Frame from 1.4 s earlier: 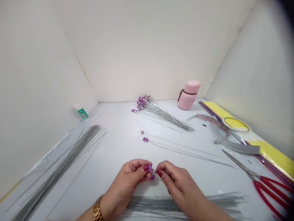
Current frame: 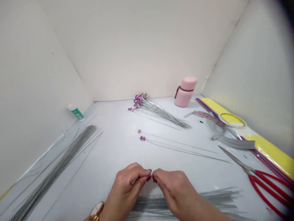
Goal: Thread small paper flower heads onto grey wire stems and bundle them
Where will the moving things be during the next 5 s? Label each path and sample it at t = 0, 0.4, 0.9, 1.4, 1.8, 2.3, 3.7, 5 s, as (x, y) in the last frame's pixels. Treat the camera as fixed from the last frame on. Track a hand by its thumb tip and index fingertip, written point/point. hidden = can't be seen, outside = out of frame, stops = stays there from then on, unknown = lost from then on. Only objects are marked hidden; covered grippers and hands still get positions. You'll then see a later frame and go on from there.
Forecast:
purple paper flower head: (151, 174) (143, 161) (135, 154) (135, 155) (134, 154) (144, 164) (150, 171) (150, 173)
short metal needle: (153, 175) (152, 167) (158, 169) stops
grey wire stem: hidden hidden hidden hidden (186, 179) (189, 180) (198, 184) (202, 184)
left hand: (148, 176)/(154, 177) (143, 162)/(145, 160) (136, 154)/(138, 152) (135, 154)/(137, 152) (133, 154)/(136, 151) (142, 163)/(145, 161) (149, 169)/(153, 169) (151, 172)/(155, 173)
right hand: (159, 181)/(156, 190) (158, 169)/(154, 175) (154, 218)/(156, 215) (157, 201)/(157, 209) (168, 169)/(159, 170) (165, 171)/(160, 177) (167, 177)/(156, 179) (166, 178)/(156, 178)

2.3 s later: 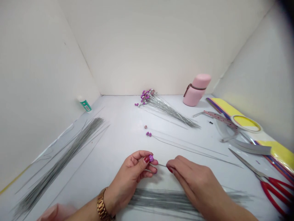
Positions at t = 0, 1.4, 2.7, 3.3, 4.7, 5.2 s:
purple paper flower head: (151, 158) (156, 166) (156, 168) (156, 166) (159, 174) (158, 169)
grey wire stem: (198, 178) (208, 183) (212, 183) stops
left hand: (149, 158)/(152, 156) (156, 164)/(160, 165) (157, 167)/(161, 168) (156, 162)/(160, 165) (160, 173)/(162, 177) (158, 165)/(162, 168)
right hand: (173, 168)/(166, 173) (174, 173)/(163, 174) (173, 175)/(162, 173) (175, 174)/(162, 171) (172, 175)/(168, 185) (170, 175)/(165, 183)

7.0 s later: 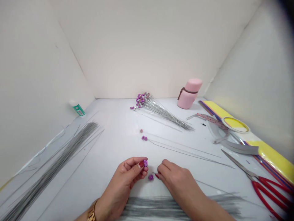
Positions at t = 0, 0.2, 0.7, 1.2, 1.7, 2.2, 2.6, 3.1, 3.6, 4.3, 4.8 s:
short metal needle: (156, 174) (158, 175) (157, 181) (155, 175) (162, 165) (154, 171) (153, 169) (153, 175) (153, 172) (166, 192) (166, 192)
left hand: (143, 162)/(146, 159) (143, 163)/(146, 160) (144, 163)/(147, 161) (144, 163)/(148, 161) (145, 163)/(148, 160) (147, 165)/(150, 162) (148, 165)/(151, 164) (150, 175)/(156, 175) (148, 166)/(152, 167) (146, 163)/(149, 163) (146, 164)/(149, 163)
right hand: (159, 175)/(161, 178) (162, 177)/(164, 179) (164, 168)/(164, 174) (172, 181)/(163, 184) (172, 174)/(167, 178) (161, 178)/(151, 174) (163, 178)/(154, 182) (163, 180)/(156, 188) (160, 175)/(155, 179) (175, 169)/(175, 165) (163, 167)/(162, 169)

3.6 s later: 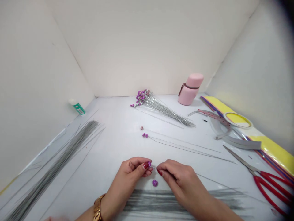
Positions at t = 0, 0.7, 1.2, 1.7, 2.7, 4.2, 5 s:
purple paper flower head: (149, 164) (147, 161) (147, 161) (147, 161) (159, 180) hidden hidden
short metal needle: (155, 168) (166, 187) stops
grey wire stem: (207, 178) (205, 175) (208, 181) (207, 180) (208, 194) hidden hidden
left hand: (150, 163)/(153, 164) (147, 160)/(150, 160) (148, 160)/(150, 159) (147, 159)/(150, 158) (158, 178)/(163, 182) (154, 184)/(166, 178) (158, 197)/(167, 186)
right hand: (161, 171)/(156, 175) (177, 165)/(176, 162) (164, 163)/(163, 165) (167, 162)/(163, 167) (161, 182)/(168, 195) (163, 170)/(166, 182) (164, 169)/(168, 181)

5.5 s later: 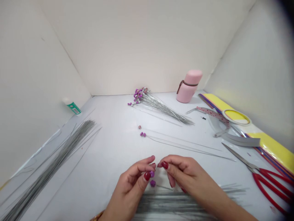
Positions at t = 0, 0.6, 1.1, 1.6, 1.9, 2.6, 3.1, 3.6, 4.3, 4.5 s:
purple paper flower head: (152, 174) (152, 172) (152, 174) (153, 177) (150, 170) (151, 157) (147, 158) (145, 159) (137, 138) (137, 138)
grey wire stem: (204, 191) (211, 189) (212, 190) (209, 192) (208, 188) (208, 177) (208, 179) (214, 182) (183, 149) (183, 149)
left hand: (148, 172)/(155, 172) (152, 169)/(154, 169) (153, 174)/(154, 174) (154, 179)/(156, 181) (150, 173)/(152, 166) (151, 169)/(152, 165) (156, 163)/(155, 168) (159, 170)/(153, 170) (151, 186)/(157, 180) (152, 186)/(160, 188)
right hand: (162, 165)/(161, 175) (164, 173)/(159, 179) (165, 178)/(160, 186) (161, 178)/(157, 186) (163, 174)/(157, 180) (169, 171)/(161, 171) (170, 176)/(159, 168) (170, 181)/(159, 172) (166, 184)/(166, 184) (165, 190)/(165, 195)

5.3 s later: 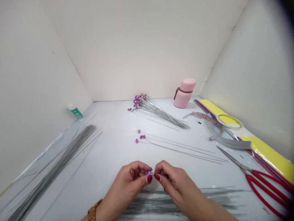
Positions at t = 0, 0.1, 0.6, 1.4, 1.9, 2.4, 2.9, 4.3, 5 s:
purple paper flower head: (149, 174) (149, 173) (149, 173) (149, 172) (149, 176) (150, 180) (137, 160) (139, 158) (145, 165)
short metal needle: (155, 174) (155, 174) (155, 174) (155, 175) (154, 178) (154, 180) (156, 168) (153, 168) hidden
left hand: (153, 175)/(153, 172) (153, 176)/(152, 171) (151, 173)/(152, 170) (151, 172)/(153, 171) (153, 175)/(153, 176) (152, 180)/(155, 185) (142, 161)/(143, 161) (139, 160)/(141, 157) (143, 165)/(146, 162)
right hand: (158, 176)/(157, 181) (158, 175)/(155, 181) (158, 175)/(154, 182) (162, 178)/(155, 187) (166, 181)/(161, 189) (158, 182)/(158, 196) (162, 171)/(156, 176) (165, 176)/(162, 181) (172, 175)/(153, 167)

